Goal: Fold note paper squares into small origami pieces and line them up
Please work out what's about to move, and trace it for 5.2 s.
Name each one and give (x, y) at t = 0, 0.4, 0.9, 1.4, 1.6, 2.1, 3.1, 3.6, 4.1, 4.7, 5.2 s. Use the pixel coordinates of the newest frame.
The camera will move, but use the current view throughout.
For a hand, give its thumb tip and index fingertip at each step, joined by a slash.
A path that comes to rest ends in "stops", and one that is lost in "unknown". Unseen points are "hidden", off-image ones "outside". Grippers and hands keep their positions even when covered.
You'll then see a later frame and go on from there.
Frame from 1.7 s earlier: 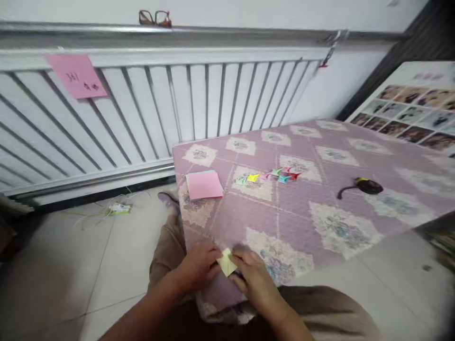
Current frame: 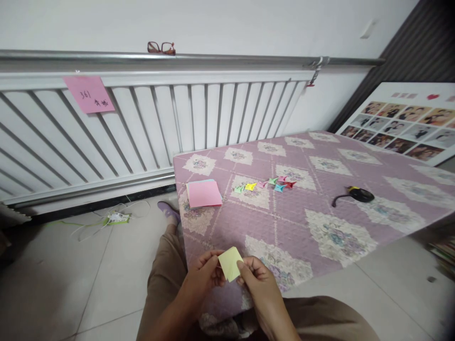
pale yellow note paper: (230, 263) (230, 266) (221, 267) (226, 264) (229, 260) (243, 249) (245, 246) (245, 244) (240, 244) (243, 252) (244, 255)
left hand: (222, 254)/(225, 255) (225, 262)/(226, 255) (217, 257)/(218, 264) (225, 274)/(226, 270) (224, 257)/(222, 266) (241, 249)/(238, 254) (245, 245)/(241, 245) (245, 241)/(239, 242) (240, 246)/(233, 238) stops
right hand: (237, 258)/(239, 270) (236, 260)/(238, 260) (230, 276)/(227, 265) (239, 264)/(233, 264) (238, 255)/(237, 269) (247, 239)/(245, 242) (252, 244)/(247, 240) (249, 245)/(244, 233) (248, 250)/(242, 229) (250, 248)/(236, 240) (251, 249)/(245, 251)

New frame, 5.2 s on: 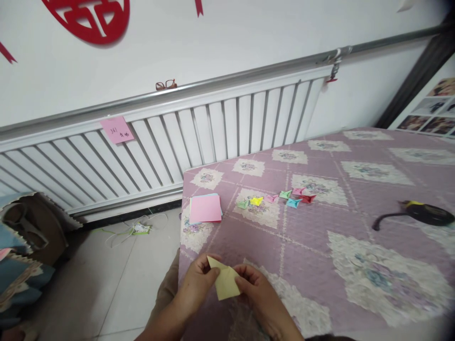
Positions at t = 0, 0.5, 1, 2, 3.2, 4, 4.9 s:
pale yellow note paper: (225, 280) (227, 276) (224, 266) (230, 269) (226, 264) (216, 256) (218, 269)
left hand: (224, 268)/(219, 260) (231, 288)/(220, 252) (218, 262)/(215, 249) (219, 263)/(217, 263) (219, 262)/(219, 260) (215, 256)/(212, 252) (227, 278)/(227, 263)
right hand: (234, 274)/(231, 276) (233, 272)/(234, 275) (232, 276)/(227, 263) (237, 266)/(238, 275) (236, 267)/(232, 266) (230, 275)/(231, 256) (229, 288)/(219, 273)

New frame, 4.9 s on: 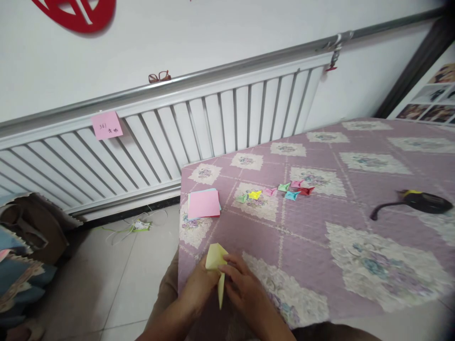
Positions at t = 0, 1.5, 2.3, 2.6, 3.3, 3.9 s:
pale yellow note paper: (217, 263) (226, 269) (224, 264) (224, 263) (229, 270) (227, 269)
right hand: (229, 281)/(218, 267) (236, 261)/(235, 274) (236, 261)/(236, 270) (236, 262)/(234, 270) (232, 267)/(232, 273) (235, 267)/(235, 266)

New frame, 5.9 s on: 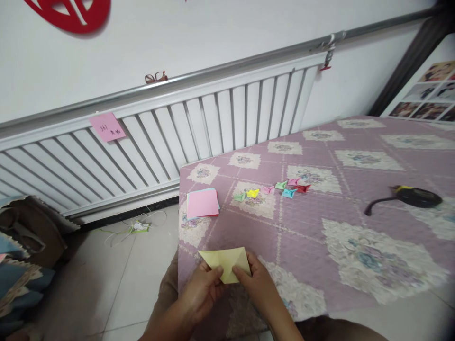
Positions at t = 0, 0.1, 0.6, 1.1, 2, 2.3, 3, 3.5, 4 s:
right hand: (235, 266)/(232, 255) (234, 266)/(232, 256) (240, 258)/(243, 255) (232, 263)/(231, 267) (234, 264)/(235, 257) (231, 263)/(230, 269) (229, 265)/(229, 269) (231, 264)/(230, 262) (231, 262)/(231, 267)

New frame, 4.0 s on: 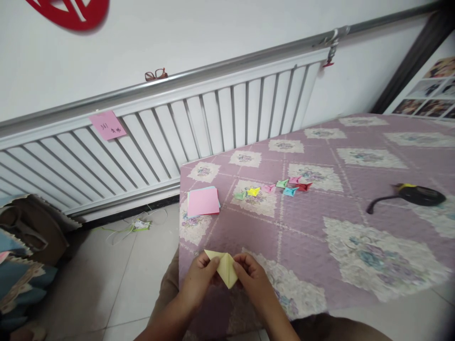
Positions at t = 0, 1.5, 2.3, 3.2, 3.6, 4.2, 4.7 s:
pale yellow note paper: (225, 267) (226, 266) (225, 267) (218, 258) (223, 258) (236, 271) (234, 276)
left hand: (221, 256)/(224, 260) (225, 262)/(225, 259) (218, 254)/(216, 251) (221, 259)/(214, 245) (221, 262)/(218, 245) (218, 258)/(223, 260) (215, 282)/(222, 278)
right hand: (232, 260)/(232, 264) (242, 254)/(235, 257) (235, 267)/(236, 271) (232, 269)/(231, 274) (240, 260)/(240, 263) (247, 257)/(249, 265) (251, 253)/(250, 250)

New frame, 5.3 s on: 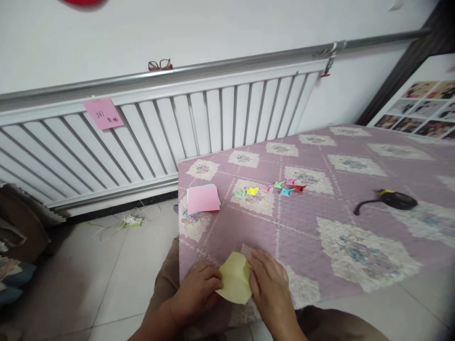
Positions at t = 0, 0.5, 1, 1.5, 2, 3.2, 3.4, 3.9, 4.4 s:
pale yellow note paper: (235, 278) (231, 267) (228, 282) (226, 274) (222, 258) (210, 258) (209, 257) (210, 260) (211, 264)
left hand: (215, 289)/(226, 290) (212, 288)/(220, 285) (228, 270)/(239, 266) (216, 262)/(218, 259) (203, 268)/(210, 252) (197, 250)/(202, 255) (197, 250)/(201, 254) (201, 262)/(204, 252) (202, 265)/(206, 253)
right hand: (254, 270)/(248, 257) (241, 286)/(231, 280) (242, 295)/(232, 289) (242, 295)/(233, 289) (230, 280)/(224, 274) (223, 270)/(220, 248) (224, 269)/(221, 249) (222, 270)/(221, 257) (216, 277)/(219, 260)

